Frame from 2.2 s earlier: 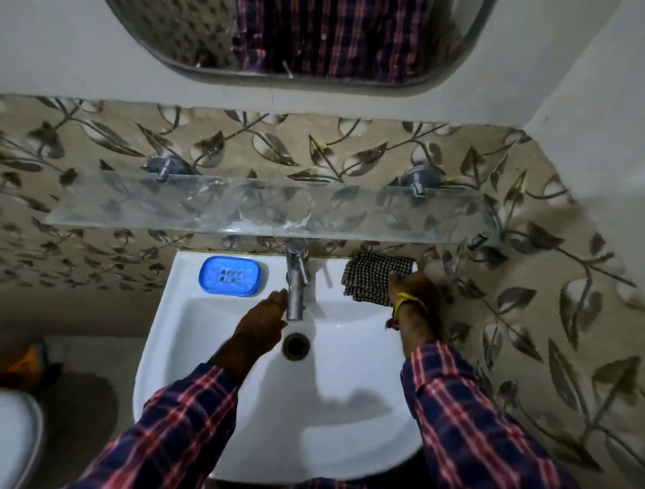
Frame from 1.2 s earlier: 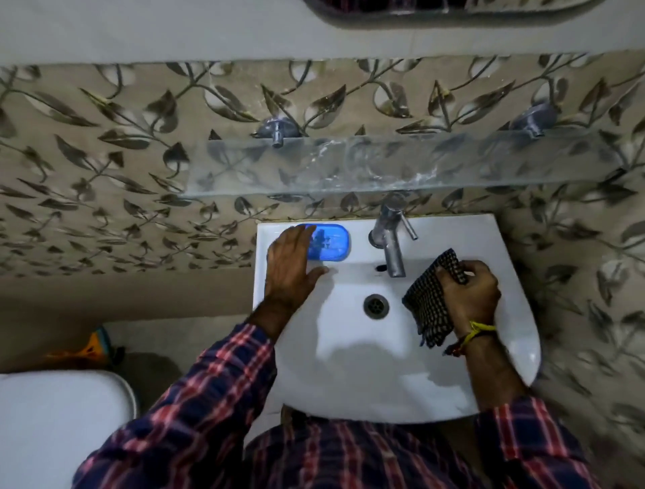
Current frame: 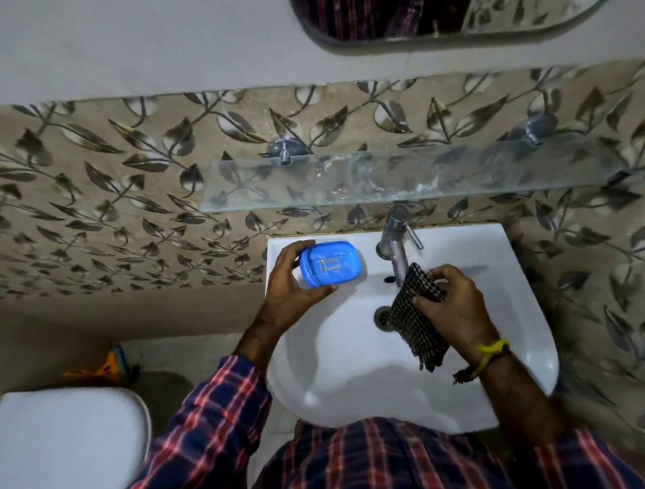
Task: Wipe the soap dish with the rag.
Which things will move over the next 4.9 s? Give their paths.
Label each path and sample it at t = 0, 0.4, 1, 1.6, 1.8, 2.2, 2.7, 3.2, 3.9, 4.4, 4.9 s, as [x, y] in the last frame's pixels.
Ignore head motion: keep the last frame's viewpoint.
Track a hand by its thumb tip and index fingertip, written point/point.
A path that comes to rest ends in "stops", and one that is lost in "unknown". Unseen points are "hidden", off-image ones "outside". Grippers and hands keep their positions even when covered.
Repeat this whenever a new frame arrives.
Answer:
blue plastic soap dish: [331, 264] [361, 297] [373, 307] [392, 290] [389, 291] [372, 278] [383, 279] [378, 272] [373, 272] [368, 267] [387, 271]
black and white checkered rag: [419, 317] [424, 297] [432, 302] [450, 283] [444, 277] [398, 316] [414, 322] [403, 345] [395, 326] [386, 330] [410, 332]
left hand: [334, 288]/[312, 247] [375, 321]/[355, 268] [389, 301]/[368, 263] [372, 250]/[403, 246] [372, 252]/[402, 246] [373, 254]/[393, 241] [382, 260]/[399, 244] [365, 240]/[386, 229] [360, 234]/[386, 229] [351, 226]/[380, 223] [364, 237]/[358, 213]
right hand: [414, 298]/[424, 282] [431, 282]/[433, 273] [426, 288]/[436, 278] [441, 264]/[447, 251] [436, 264]/[444, 252] [391, 263]/[388, 265] [397, 274]/[390, 269] [380, 302]/[378, 309] [383, 324]/[376, 322] [387, 333]/[364, 312] [391, 288]/[396, 290]

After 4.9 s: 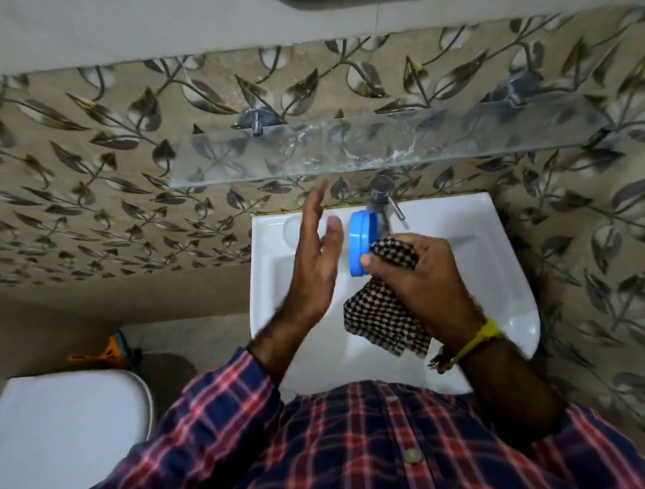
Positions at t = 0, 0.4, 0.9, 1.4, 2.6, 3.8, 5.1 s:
blue plastic soap dish: [362, 242] [353, 245] [360, 240] [349, 239] [352, 231] [350, 223] [347, 257]
black and white checkered rag: [387, 301] [382, 307] [386, 298] [374, 302] [378, 301] [372, 290] [417, 291]
left hand: [332, 206]/[331, 184] [345, 216]/[370, 218] [334, 202]/[373, 211] [323, 181]/[360, 195] [316, 202]/[349, 199] [338, 220]/[359, 212] [315, 218]/[358, 230]
right hand: [364, 257]/[369, 260] [356, 266]/[356, 269] [358, 257]/[362, 266] [347, 278]/[358, 287] [346, 259]/[357, 269] [351, 252]/[352, 253] [412, 244]/[411, 249]

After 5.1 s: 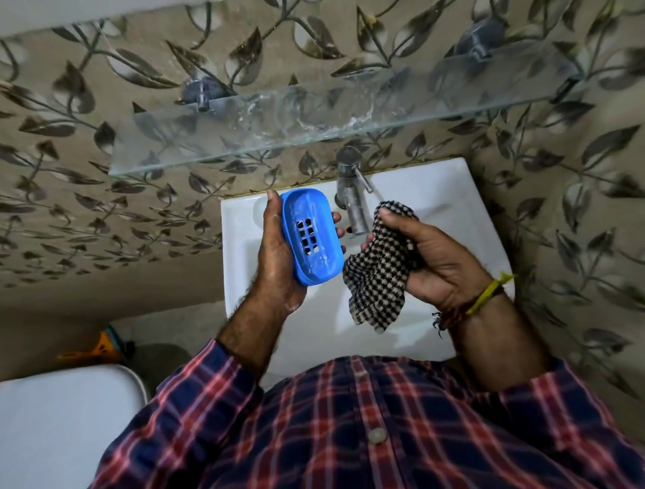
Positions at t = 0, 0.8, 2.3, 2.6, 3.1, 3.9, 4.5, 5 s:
blue plastic soap dish: [312, 236] [325, 246] [314, 237] [312, 231] [307, 223] [308, 221] [304, 216] [311, 220]
black and white checkered rag: [382, 266] [333, 218] [324, 281] [333, 268] [321, 256] [322, 225] [340, 215] [317, 218]
left hand: [272, 197]/[323, 207] [290, 205]/[342, 204] [272, 189]/[336, 201] [275, 184]/[336, 202] [267, 182]/[330, 197] [267, 178]/[330, 186] [259, 180]/[323, 182] [280, 183]/[341, 187]
right hand: [375, 218]/[373, 223] [329, 220]/[324, 203] [337, 287]/[302, 275] [354, 274]/[323, 266] [337, 262]/[313, 247] [327, 228]/[312, 213] [343, 219]/[327, 194] [324, 227]/[313, 207]

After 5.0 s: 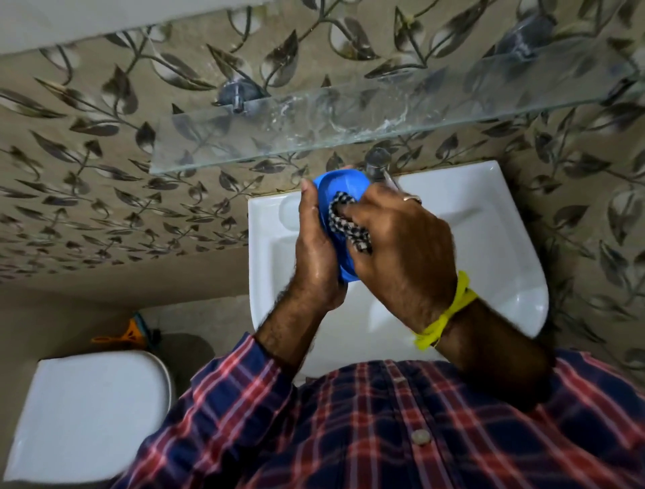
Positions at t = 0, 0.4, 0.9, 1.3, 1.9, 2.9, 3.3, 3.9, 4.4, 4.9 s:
blue plastic soap dish: [341, 224] [350, 224] [340, 221] [352, 221] [351, 223] [346, 221] [328, 205] [347, 227] [349, 218] [351, 218]
black and white checkered rag: [348, 222] [362, 199] [366, 243] [368, 195] [373, 261] [355, 231] [413, 254] [386, 208] [357, 222] [363, 228]
left hand: [312, 186]/[372, 191] [311, 182]/[362, 188] [302, 178]/[352, 186] [318, 180]/[365, 188] [332, 176]/[365, 181] [326, 176]/[357, 173] [297, 166]/[345, 163] [316, 190]/[360, 187] [316, 174]/[359, 174] [324, 176]/[367, 186]
right hand: [354, 231]/[344, 211] [366, 198]/[355, 184] [371, 248]/[356, 227] [379, 199]/[363, 181] [384, 255]/[353, 243] [379, 230]/[365, 226] [384, 231]/[377, 212] [390, 214]/[361, 200] [387, 219]/[359, 218] [384, 239]/[349, 225]

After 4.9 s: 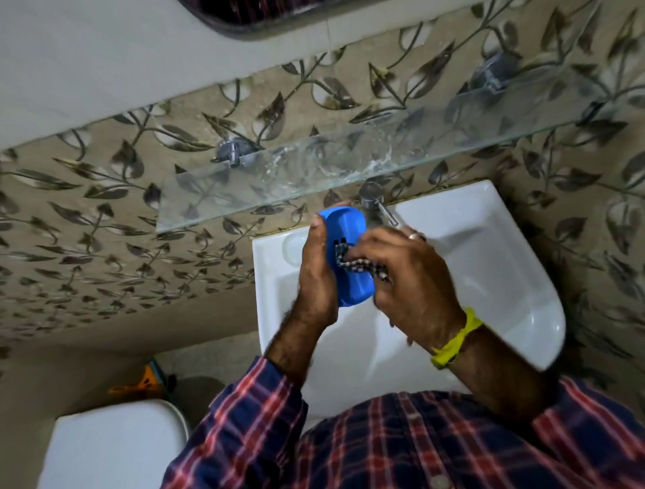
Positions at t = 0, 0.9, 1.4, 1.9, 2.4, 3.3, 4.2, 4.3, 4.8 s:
blue plastic soap dish: [348, 255] [357, 264] [334, 299] [326, 287] [312, 278] [331, 288] [313, 292] [307, 295] [330, 288]
black and white checkered rag: [361, 264] [365, 237] [331, 274] [373, 292] [364, 303] [329, 266] [340, 262] [328, 263] [342, 246]
left hand: [318, 218]/[360, 223] [366, 258]/[364, 249] [331, 282]/[335, 282] [332, 270]/[322, 260] [317, 254]/[305, 247] [333, 273]/[329, 267] [316, 276]/[306, 275] [316, 276]/[303, 276] [331, 279]/[320, 283]
right hand: [382, 273]/[346, 262] [393, 241]/[359, 218] [359, 276]/[327, 257] [380, 274]/[354, 241] [359, 280]/[352, 247] [353, 269]/[326, 250] [363, 270]/[331, 249] [344, 270]/[319, 253] [359, 259]/[330, 229]

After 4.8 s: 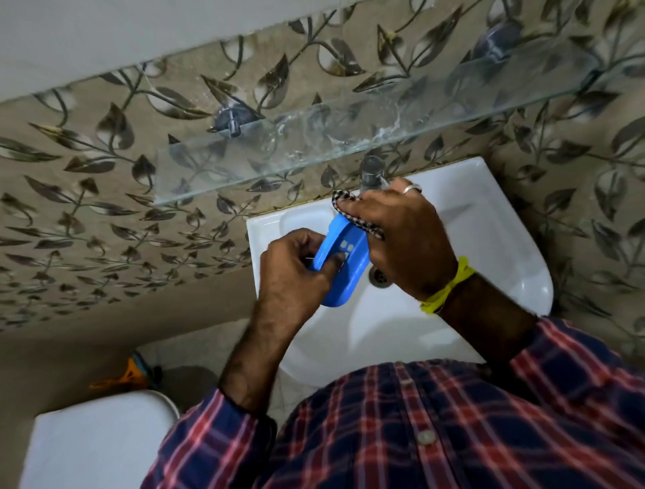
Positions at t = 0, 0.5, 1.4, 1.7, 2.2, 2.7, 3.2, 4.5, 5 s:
blue plastic soap dish: [342, 259] [332, 254] [306, 207] [304, 190] [313, 190] [345, 234] [330, 238] [341, 219] [341, 218]
black and white checkered rag: [356, 215] [353, 216] [372, 260] [370, 240] [384, 271] [368, 204] [350, 237] [355, 246] [406, 236]
left hand: [343, 250]/[332, 254] [339, 229]/[328, 235] [299, 183]/[296, 184] [291, 166]/[288, 169] [304, 176]/[299, 173] [324, 202]/[333, 174] [313, 204]/[318, 182] [338, 185]/[332, 171] [322, 195]/[315, 182]
right hand: [373, 228]/[343, 198] [370, 215]/[343, 193] [362, 231]/[349, 203] [369, 212]/[359, 181] [370, 239]/[380, 219] [367, 201]/[360, 187] [350, 238]/[340, 236] [368, 240]/[346, 248] [406, 207]/[409, 189]

